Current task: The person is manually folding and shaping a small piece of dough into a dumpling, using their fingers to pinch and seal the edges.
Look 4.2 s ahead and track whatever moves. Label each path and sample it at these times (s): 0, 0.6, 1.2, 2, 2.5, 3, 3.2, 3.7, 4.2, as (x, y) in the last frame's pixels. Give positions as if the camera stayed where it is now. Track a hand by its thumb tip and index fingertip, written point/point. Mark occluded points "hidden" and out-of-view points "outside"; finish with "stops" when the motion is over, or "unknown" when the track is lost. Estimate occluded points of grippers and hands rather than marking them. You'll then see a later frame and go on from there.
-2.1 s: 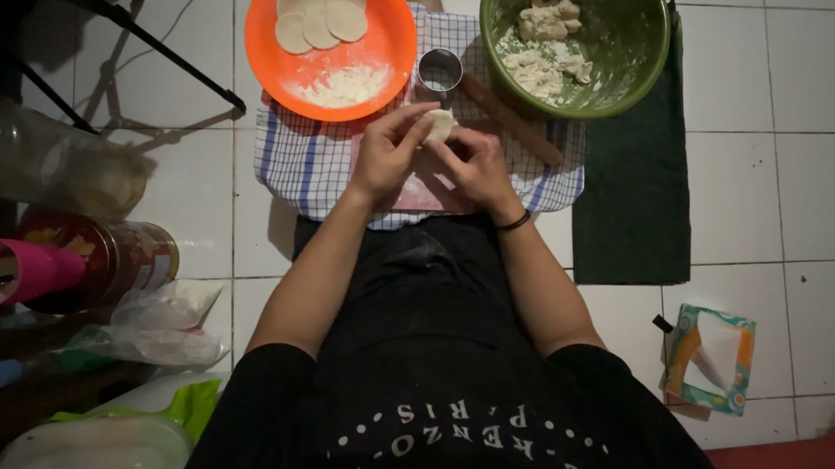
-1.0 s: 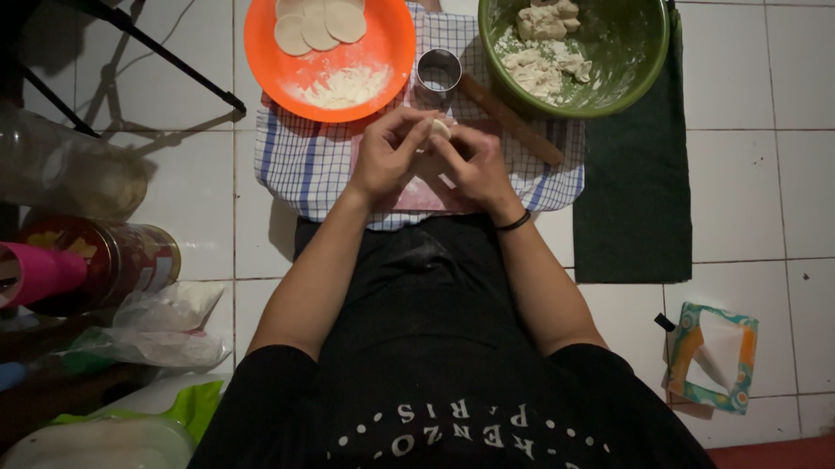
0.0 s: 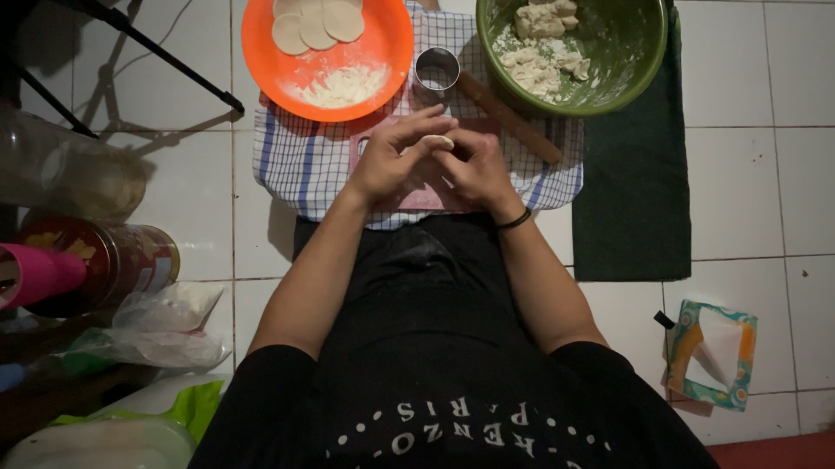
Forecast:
left hand: (439, 140)/(451, 123) (436, 134)/(443, 104) (434, 132)/(444, 112) (438, 123)/(449, 99) (430, 125)/(445, 117) (433, 126)/(445, 99) (433, 122)/(444, 101) (434, 127)/(441, 110) (432, 127)/(440, 107)
right hand: (435, 155)/(435, 152) (436, 140)/(445, 126) (431, 146)/(450, 101) (432, 144)/(444, 105) (425, 146)/(439, 98) (427, 151)/(441, 103) (425, 148)/(438, 103) (424, 154)/(433, 106) (436, 138)/(451, 91)

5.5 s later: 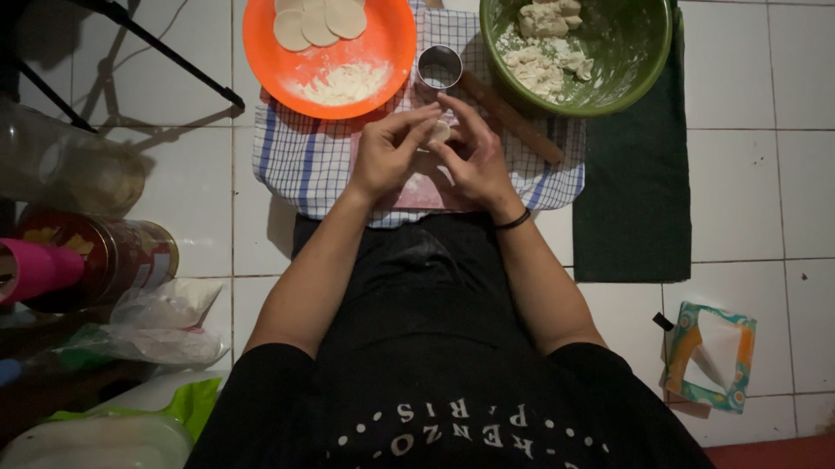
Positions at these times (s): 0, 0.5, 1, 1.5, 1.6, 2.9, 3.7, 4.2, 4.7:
right hand: (422, 148)/(433, 97) (426, 150)/(435, 101) (434, 145)/(445, 99) (418, 154)/(437, 100) (417, 154)/(436, 99) (436, 124)/(444, 87) (383, 223)/(366, 222) (414, 148)/(431, 131) (437, 143)/(439, 142)

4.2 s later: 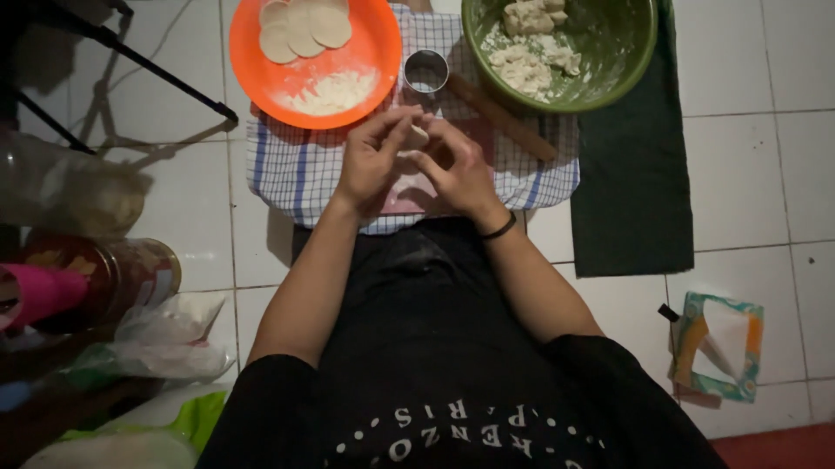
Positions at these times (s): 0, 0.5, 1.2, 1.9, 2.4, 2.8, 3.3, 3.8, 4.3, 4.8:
left hand: (407, 118)/(419, 108) (423, 131)/(423, 126) (425, 139)/(424, 133) (429, 136)/(425, 125) (432, 134)/(427, 124) (430, 143)/(428, 137) (426, 140)/(424, 133) (430, 142)/(424, 128) (420, 131)/(413, 125) (426, 131)/(422, 130)
right hand: (403, 152)/(419, 134) (426, 146)/(428, 144) (417, 157)/(424, 164) (420, 155)/(427, 159) (427, 141)/(425, 133) (423, 158)/(421, 152) (415, 164)/(417, 149) (425, 153)/(426, 151) (419, 148)/(418, 145) (415, 148)/(417, 128)

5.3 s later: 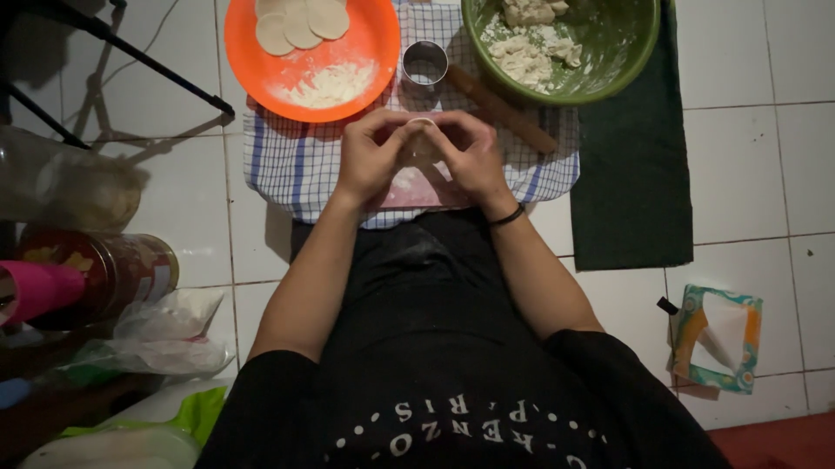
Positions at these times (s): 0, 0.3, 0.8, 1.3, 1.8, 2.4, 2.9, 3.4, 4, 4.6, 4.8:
left hand: (428, 122)/(426, 115) (426, 127)/(423, 120) (421, 122)/(423, 112) (425, 128)/(423, 115) (438, 141)/(434, 106) (428, 138)/(415, 98) (427, 124)/(421, 116) (422, 120)/(409, 101) (429, 131)/(420, 114) (426, 122)/(420, 115) (420, 119)/(417, 115)
right hand: (423, 129)/(425, 122) (424, 133)/(426, 129) (414, 140)/(418, 124) (423, 128)/(426, 125) (438, 123)/(436, 121) (426, 138)/(436, 102) (427, 134)/(435, 108) (423, 130)/(430, 112) stops

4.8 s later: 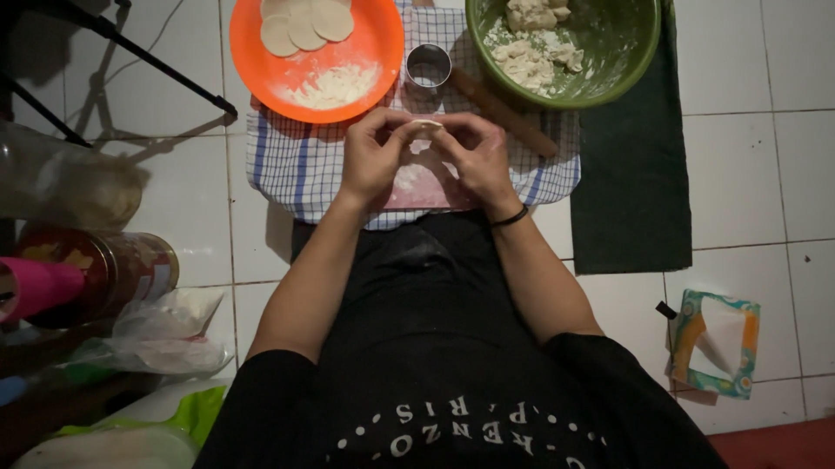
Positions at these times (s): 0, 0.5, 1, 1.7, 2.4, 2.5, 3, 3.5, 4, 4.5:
small piece of pale dough: (425, 126) (425, 125) (425, 131) (423, 128) (428, 131) (430, 132) (429, 141) (434, 130) (434, 145) (435, 146)
left hand: (423, 122)/(420, 118) (421, 124)/(420, 117) (418, 122)/(421, 124) (430, 133)/(425, 122) (430, 142)/(425, 121) (422, 128)/(417, 118) (428, 147)/(425, 132) (423, 128)/(421, 115) (423, 130)/(425, 119) (429, 138)/(431, 133)
right hand: (430, 133)/(433, 119) (443, 120)/(443, 115) (422, 135)/(432, 158) (437, 136)/(436, 158) (440, 124)/(440, 151) (450, 121)/(441, 150) (434, 129)/(442, 157) (451, 116)/(446, 151) (440, 123)/(441, 151) (446, 121)/(446, 150)

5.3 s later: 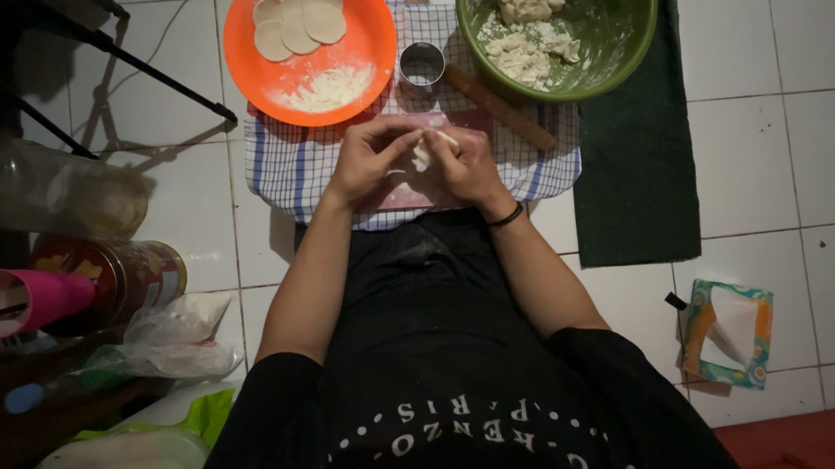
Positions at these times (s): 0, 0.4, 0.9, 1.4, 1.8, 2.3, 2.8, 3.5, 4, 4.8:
small piece of pale dough: (431, 142) (416, 133) (414, 124) (412, 127) (407, 132) (410, 133) (417, 120) (415, 131) (420, 124) (422, 128)
left hand: (415, 122)/(414, 114) (401, 115)/(403, 106) (418, 128)/(413, 116) (407, 123)/(406, 111) (415, 132)/(413, 123) (415, 128)/(416, 126) (415, 124)/(409, 96) (415, 124)/(408, 117) (416, 135)/(408, 108) (415, 130)/(412, 122)
right hand: (429, 135)/(444, 164) (429, 124)/(430, 152) (432, 125)/(426, 143) (418, 137)/(423, 157) (415, 149)/(422, 161) (415, 147)/(425, 164) (422, 135)/(431, 160) (411, 150)/(414, 108) (419, 137)/(419, 118) (418, 137)/(424, 142)

